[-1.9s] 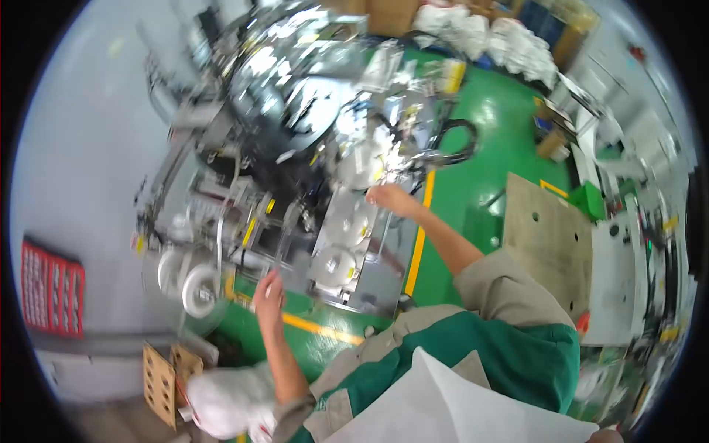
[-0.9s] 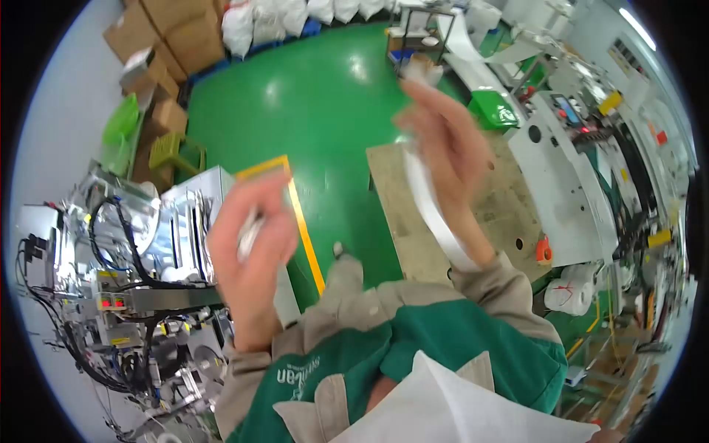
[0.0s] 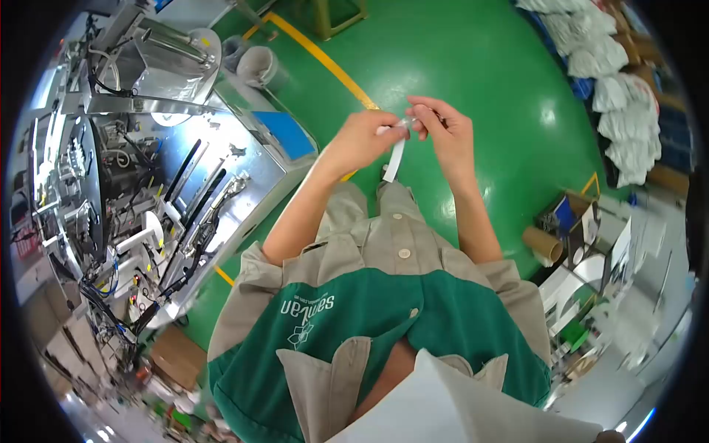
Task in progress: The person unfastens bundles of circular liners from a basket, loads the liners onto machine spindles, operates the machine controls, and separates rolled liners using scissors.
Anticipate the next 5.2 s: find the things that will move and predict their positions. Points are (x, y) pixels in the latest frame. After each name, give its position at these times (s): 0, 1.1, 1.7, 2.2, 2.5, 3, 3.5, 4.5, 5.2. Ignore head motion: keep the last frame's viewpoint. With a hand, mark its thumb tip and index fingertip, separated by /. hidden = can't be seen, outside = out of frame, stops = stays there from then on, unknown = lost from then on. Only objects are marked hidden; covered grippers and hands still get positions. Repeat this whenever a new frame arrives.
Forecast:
stack of white circular liners: (383, 131) outside outside (258, 44) hidden hidden hidden (248, 74) (251, 68)
white strip of liner material: (395, 157) outside outside (250, 37) (250, 55) (251, 53) (253, 55) hidden hidden
left hand: (402, 128)/(403, 131) outside outside (252, 37)/(250, 39) (252, 54)/(248, 55) (250, 54)/(249, 56) (253, 54)/(252, 55) (246, 67)/(245, 68) (239, 72)/(239, 71)
right hand: (417, 108)/(407, 101) outside outside (246, 35)/(244, 37) (251, 49)/(247, 49) (250, 48)/(249, 50) (251, 52)/(248, 53) (262, 64)/(262, 67) (260, 63)/(259, 66)

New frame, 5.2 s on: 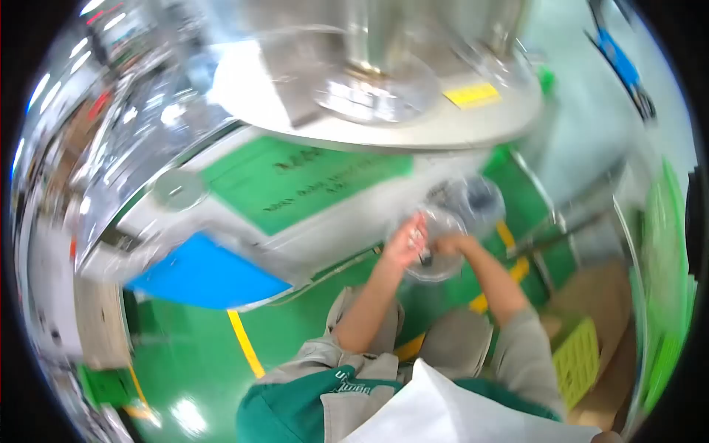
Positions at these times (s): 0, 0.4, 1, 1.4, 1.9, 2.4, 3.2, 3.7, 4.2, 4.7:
stack of white circular liners: (415, 238) (417, 291) hidden hidden (63, 110) (100, 74) (108, 71) (51, 110) hidden hidden
left hand: (414, 213)/(418, 213) (419, 246)/(428, 269) unknown
right hand: (435, 252)/(433, 249) (527, 238)/(502, 215) unknown

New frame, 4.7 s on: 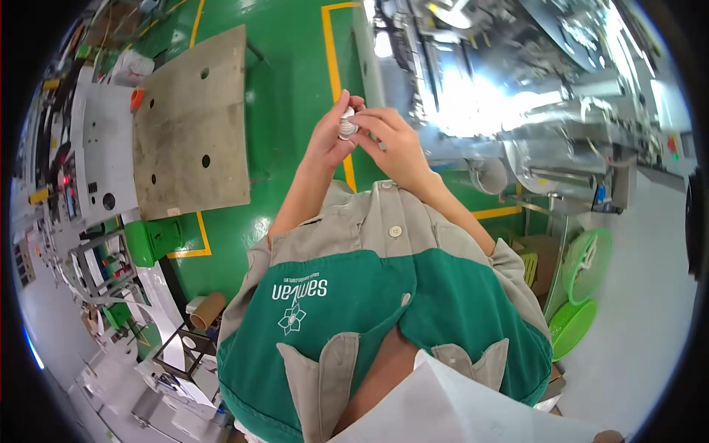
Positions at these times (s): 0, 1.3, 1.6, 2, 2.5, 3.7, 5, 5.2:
stack of white circular liners: (348, 124) outside outside outside outside outside outside outside
left hand: (341, 91)/(357, 100) outside outside outside outside outside outside outside
right hand: (362, 135)/(358, 121) outside outside outside outside outside outside outside

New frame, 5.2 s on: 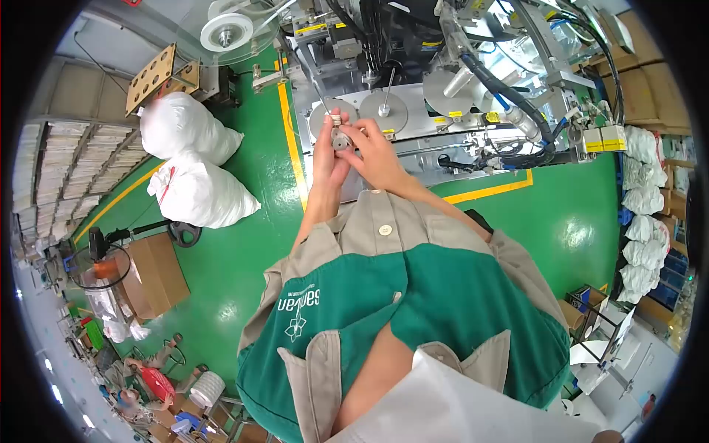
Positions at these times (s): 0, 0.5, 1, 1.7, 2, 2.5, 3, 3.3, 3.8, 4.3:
stack of white circular liners: (341, 141) (340, 133) (348, 131) (438, 155) (449, 172) (512, 224) (600, 250) (629, 173) (636, 78) hidden
left hand: (326, 118)/(338, 111) (322, 117)/(333, 109) (334, 120)/(343, 114) (391, 78)/(405, 64) (395, 79)/(405, 75) (474, 229)/(475, 229) (665, 291)/(664, 291) (681, 216)/(680, 214) unknown
right hand: (343, 154)/(343, 132) (337, 145)/(339, 122) (348, 142)/(348, 130) (450, 148)/(432, 149) (459, 167)/(444, 167) (518, 219)/(508, 219) (604, 247)/(599, 245) (630, 200)/(628, 198) (635, 70)/(632, 70) unknown

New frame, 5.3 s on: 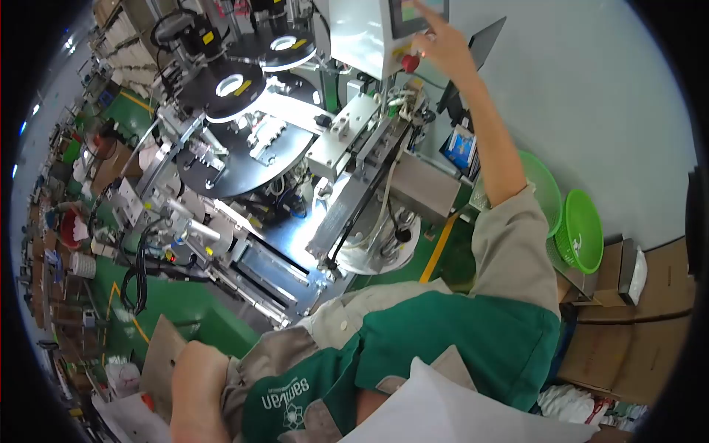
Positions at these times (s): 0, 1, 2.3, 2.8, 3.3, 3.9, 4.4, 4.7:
stack of white circular liners: hidden (182, 364) (118, 233) (129, 195) (135, 191) (144, 196) stops

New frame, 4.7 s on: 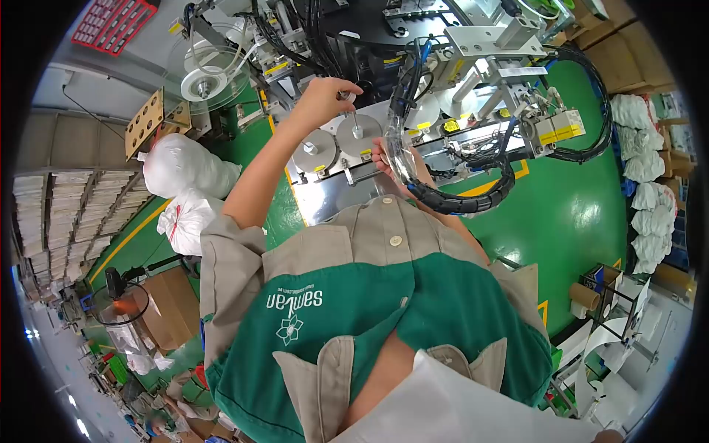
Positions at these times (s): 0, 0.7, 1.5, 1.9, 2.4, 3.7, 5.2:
stack of white circular liners: (359, 149) (374, 146) (337, 150) (335, 151) (336, 156) (360, 164) (353, 103)
left hand: (351, 109)/(359, 91) (353, 132)/(363, 112) (331, 149)/(333, 148) (329, 153)/(331, 148) (328, 157)/(339, 153) (279, 138)/(282, 120) (333, 109)/(331, 104)
right hand: (388, 144)/(375, 141) (387, 126)/(364, 123) (343, 150)/(345, 144) (349, 144)/(349, 144) (345, 153)/(343, 149) (359, 163)/(351, 156) (359, 103)/(361, 105)

